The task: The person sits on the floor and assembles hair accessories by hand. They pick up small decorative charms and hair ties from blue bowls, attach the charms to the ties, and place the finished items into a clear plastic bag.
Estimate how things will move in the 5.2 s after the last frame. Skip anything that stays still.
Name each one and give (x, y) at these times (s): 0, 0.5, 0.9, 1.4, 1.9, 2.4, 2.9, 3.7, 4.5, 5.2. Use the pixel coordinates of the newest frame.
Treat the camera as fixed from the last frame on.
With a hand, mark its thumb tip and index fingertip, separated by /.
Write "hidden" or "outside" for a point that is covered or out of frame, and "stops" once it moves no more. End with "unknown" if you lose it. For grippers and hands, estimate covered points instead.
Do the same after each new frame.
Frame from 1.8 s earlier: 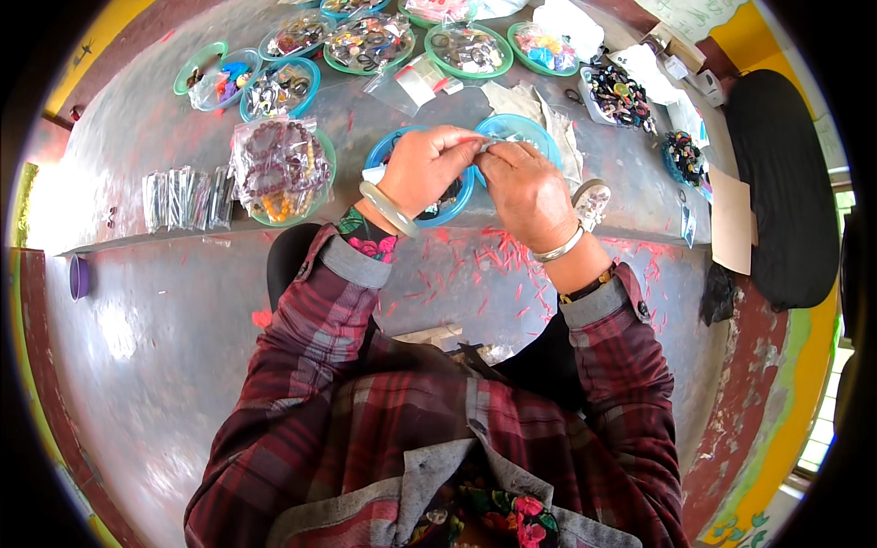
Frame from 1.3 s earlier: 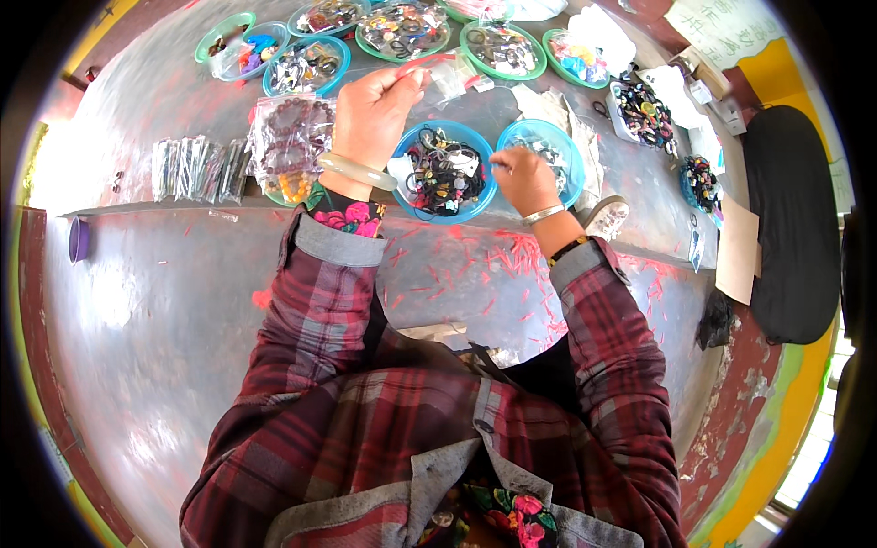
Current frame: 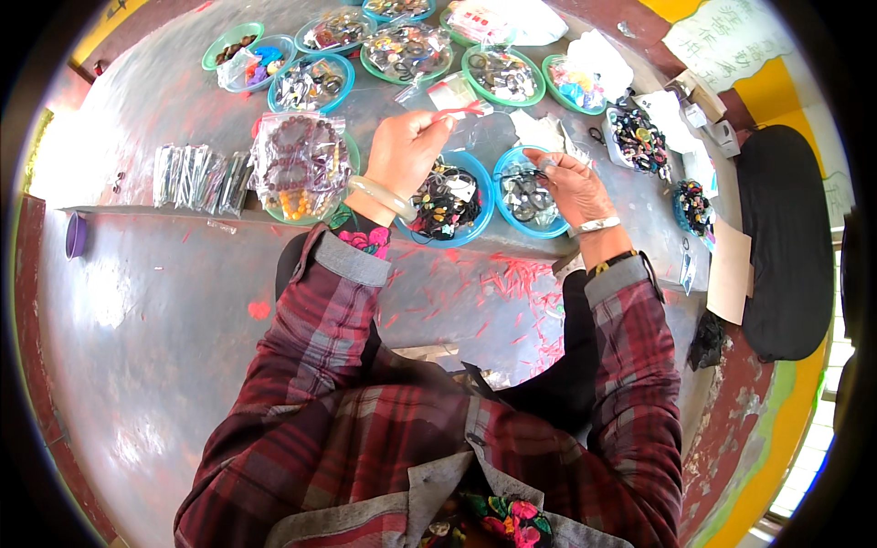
small clear plastic bag with red strip: (463, 119) (505, 164) (530, 208) (530, 216) (533, 224) (533, 231) (524, 224) (524, 208) (524, 232) (524, 220)
black hair tie with charm: (540, 184) (575, 232) (564, 224) (540, 228) (542, 233) (539, 237) (536, 232) (538, 215) (526, 241) (529, 226)
left hand: (447, 125)/(449, 123) (494, 162)/(484, 169) (523, 209)/(518, 206) (527, 217)/(531, 213) (526, 226)/(529, 225) (530, 231)/(527, 233) (526, 207)/(535, 215) (518, 197)/(525, 203) (527, 220)/(530, 229) (523, 200)/(531, 210)
right hand: (548, 168)/(540, 159) (581, 201)/(568, 186) (559, 218)/(561, 209) (549, 228)/(544, 218) (560, 229)/(553, 220) (553, 230)/(550, 218) (558, 219)/(561, 187) (563, 214)/(559, 204) (544, 229)/(541, 230) (553, 229)/(548, 215)

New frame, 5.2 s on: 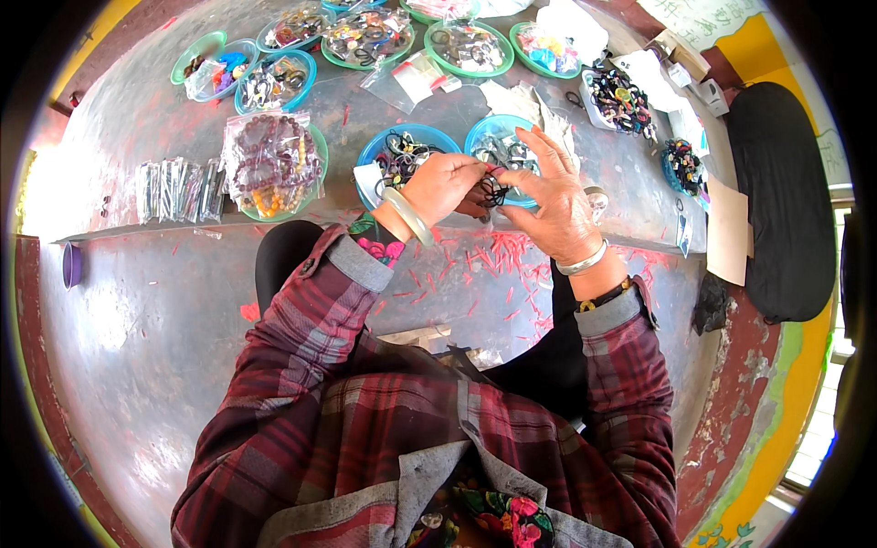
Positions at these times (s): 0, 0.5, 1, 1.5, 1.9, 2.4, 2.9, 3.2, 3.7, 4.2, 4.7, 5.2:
small clear plastic bag with red strip: (488, 188) (489, 187) (492, 185) (490, 180) (491, 180) (492, 176) (489, 170) (490, 169) (497, 167) (481, 153) (483, 154) (501, 169)
black hair tie with charm: (492, 193) (495, 189) (493, 197) (488, 194) (487, 199) (482, 198) (484, 195) (486, 194) (493, 191) (482, 176) (483, 176) (495, 194)
left hand: (483, 167)/(495, 177) (487, 169)/(499, 178) (489, 172)/(503, 181) (485, 169)/(496, 178) (486, 165)/(502, 175) (486, 165)/(500, 176) (476, 153)/(493, 161) (478, 152)/(497, 161) (483, 160)/(494, 162) (467, 145)/(478, 147) (467, 145)/(484, 151) (486, 164)/(501, 168)
right hand: (517, 194)/(510, 179) (513, 183)/(518, 163) (511, 190)/(507, 179) (512, 188)/(505, 173) (497, 209)/(492, 187) (495, 207)/(489, 188) (495, 194)/(503, 174) (495, 189)/(495, 184) (511, 170)/(505, 176) (505, 183)/(504, 185) (505, 179)/(504, 171) (515, 173)/(516, 170)

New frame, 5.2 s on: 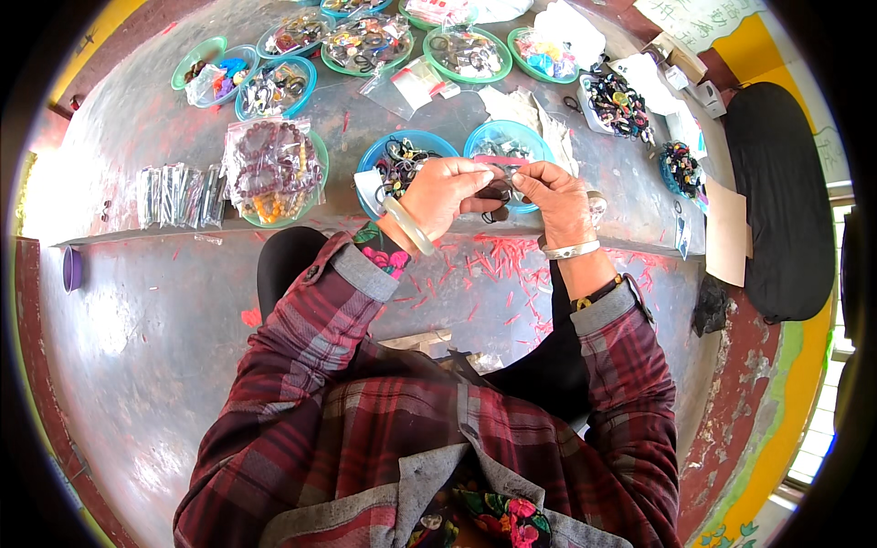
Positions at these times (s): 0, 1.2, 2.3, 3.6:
small clear plastic bag with red strip: (500, 175) (504, 181) (498, 187) (497, 204)
black hair tie with charm: (495, 200) (496, 204) (488, 217) (489, 227)
left hand: (485, 170)/(500, 174) (488, 167)/(507, 171) (492, 182)/(506, 185) (498, 218)/(507, 209)
right hand: (514, 179)/(515, 176) (525, 171)/(519, 173) (511, 186)/(505, 176) (508, 201)/(515, 202)

